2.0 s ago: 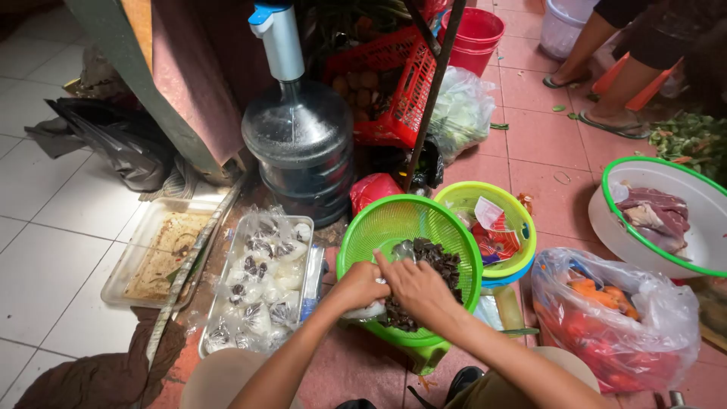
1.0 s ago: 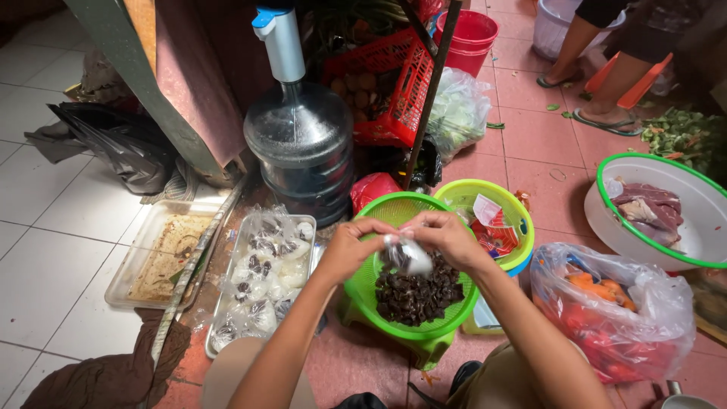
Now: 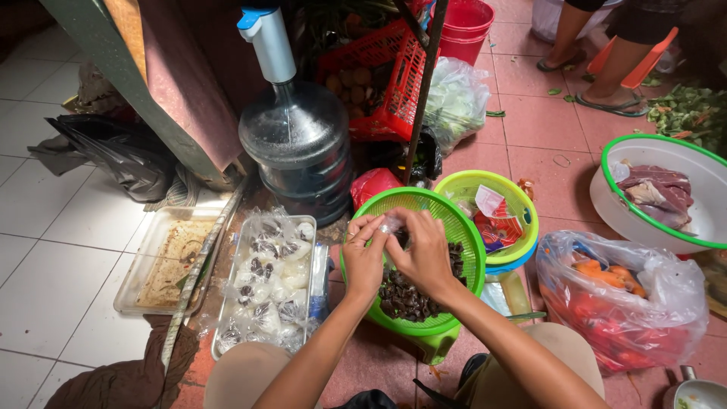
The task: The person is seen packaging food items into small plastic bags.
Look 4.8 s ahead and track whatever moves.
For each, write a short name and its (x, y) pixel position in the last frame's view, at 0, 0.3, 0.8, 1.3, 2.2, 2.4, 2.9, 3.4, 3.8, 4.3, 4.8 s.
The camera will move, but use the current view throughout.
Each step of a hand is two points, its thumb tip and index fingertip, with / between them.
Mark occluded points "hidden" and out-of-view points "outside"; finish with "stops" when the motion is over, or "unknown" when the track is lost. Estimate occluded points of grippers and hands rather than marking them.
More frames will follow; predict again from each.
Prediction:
small clear plastic bag of white and dark food: (393, 229) (396, 226) (394, 242) (401, 267) hidden hidden hidden hidden hidden hidden hidden
small clear plastic bag with white food: hidden hidden hidden hidden hidden hidden (300, 253) (384, 256) (392, 255) (393, 247) (402, 249)
left hand: (385, 231)/(385, 217) (393, 229)/(390, 224) (381, 223)/(389, 224) (392, 230)/(404, 229) (254, 270)/(241, 270) (257, 250)/(246, 249) (263, 241)/(252, 245) (379, 241)/(381, 241) (371, 236)/(364, 236) (374, 240)/(379, 241) (388, 240)/(404, 241)
right hand: (389, 236)/(394, 213) (400, 224)/(414, 199) (404, 229)/(405, 204) (401, 231)/(407, 227) (340, 278)/(337, 273) (312, 277)/(306, 276) (306, 239)/(300, 239) (383, 247)/(387, 222) (405, 245)/(414, 241) (406, 235)/(403, 220) (413, 218)/(409, 210)

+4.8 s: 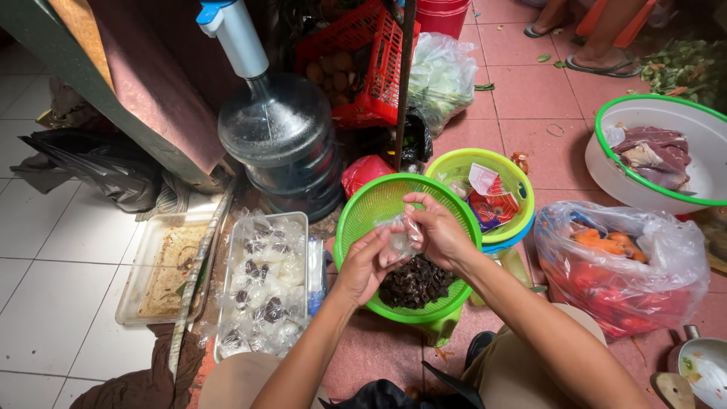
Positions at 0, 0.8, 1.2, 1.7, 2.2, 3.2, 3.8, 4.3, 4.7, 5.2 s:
small clear plastic bag with white food: (401, 240) (400, 243) (380, 247) (372, 236) (366, 229) (367, 241) (365, 240) (377, 249) (395, 246) (397, 242)
pinch of dark mushroom pieces: hidden hidden hidden hidden hidden hidden (397, 256) (403, 232) (390, 227) (400, 238)
left hand: (386, 232)/(402, 231) (374, 232)/(392, 226) (366, 230)/(384, 228) (357, 222)/(368, 214) (346, 218)/(359, 210) (349, 226)/(362, 221) (347, 225)/(360, 220) (351, 226)/(374, 231) (349, 226)/(387, 224) (367, 229)/(388, 222)
right hand: (409, 208)/(405, 199) (404, 214)/(403, 209) (375, 271)/(388, 248) (432, 219)/(431, 215) (418, 281)/(398, 264) (407, 271)/(405, 268) (409, 260)/(399, 258) (416, 220)/(408, 216) (402, 225)/(395, 215) (412, 218)/(402, 217)

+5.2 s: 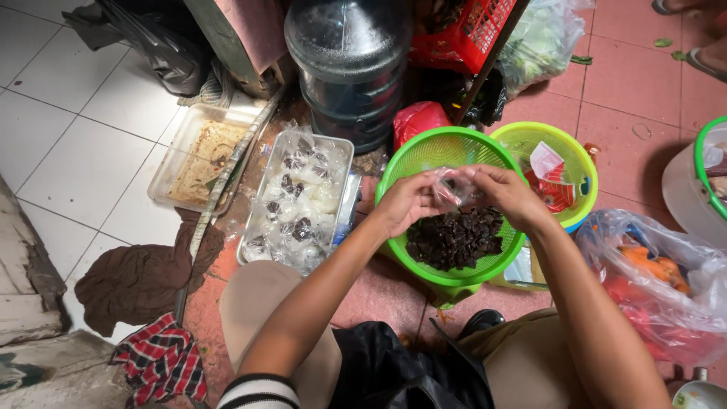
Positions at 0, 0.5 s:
small clear plastic bag with white food: (451, 191) (436, 184)
left hand: (425, 168)/(448, 168) (422, 167)/(421, 160)

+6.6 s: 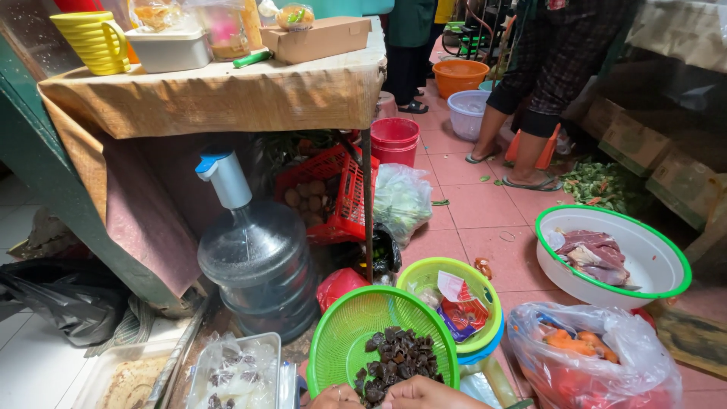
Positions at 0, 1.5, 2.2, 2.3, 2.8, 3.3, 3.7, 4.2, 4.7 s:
small clear plastic bag with white food: hidden (348, 377) (319, 370) (314, 363) (318, 368) stops
left hand: outside (322, 372)/(327, 365) (303, 364)/(307, 356) stops

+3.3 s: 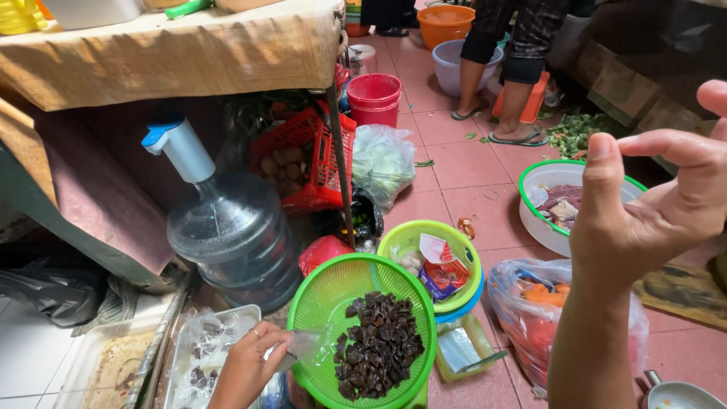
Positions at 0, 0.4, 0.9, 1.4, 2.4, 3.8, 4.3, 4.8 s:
small clear plastic bag with white food: (304, 347) (302, 344) (301, 343) (306, 344) (294, 345) (327, 353) (338, 395) (333, 361)
left hand: (285, 346)/(288, 337) (286, 343)/(289, 334) (288, 343)/(289, 336) (286, 344)/(289, 335) (282, 346)/(282, 341) (309, 349)/(316, 338) (337, 368)/(340, 365) (339, 358)/(336, 353)
right hand: (602, 151)/(622, 159) (598, 152)/(619, 159) (427, 57)/outside (359, 338)/(313, 299) (419, 195)/(412, 135) (336, 373)/(301, 361) (337, 387)/(305, 365) (357, 354)/(367, 354)

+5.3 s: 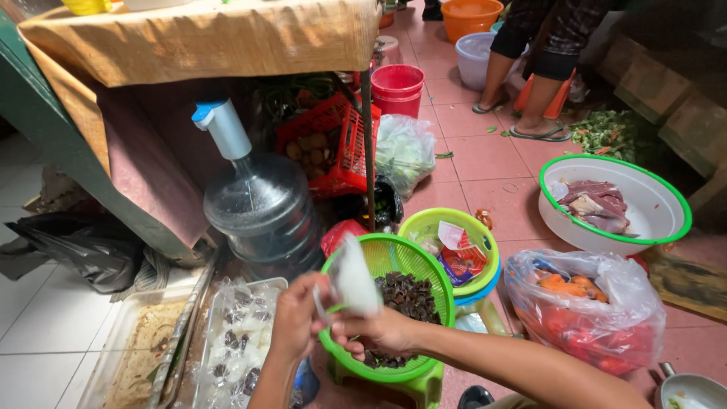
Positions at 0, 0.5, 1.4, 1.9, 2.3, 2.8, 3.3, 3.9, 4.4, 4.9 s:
small clear plastic bag with white food: (354, 282) (342, 293) (335, 280) (332, 274) (333, 301) (330, 310) (335, 319) (341, 322) (364, 351) (390, 383)
pinch of dark mushroom pieces: hidden (345, 296) hidden hidden (331, 301) (329, 310) (333, 319) (335, 323) hidden hidden
left hand: (321, 289)/(326, 285) (331, 295)/(335, 286) (312, 283)/(312, 273) (329, 281)/(326, 277) (322, 284)/(332, 282) (322, 288)/(331, 285) (326, 295)/(340, 289) (328, 298)/(341, 296) (356, 330)/(363, 337) (386, 376)/(387, 362)
right hand: (344, 316)/(328, 311) (339, 283)/(339, 278) (319, 287)/(312, 270) (338, 272)/(334, 246) (340, 278)/(336, 256) (332, 295)/(339, 288) (333, 298)/(337, 292) (337, 291)/(344, 284) (353, 286)/(357, 288) (360, 358)/(361, 352)

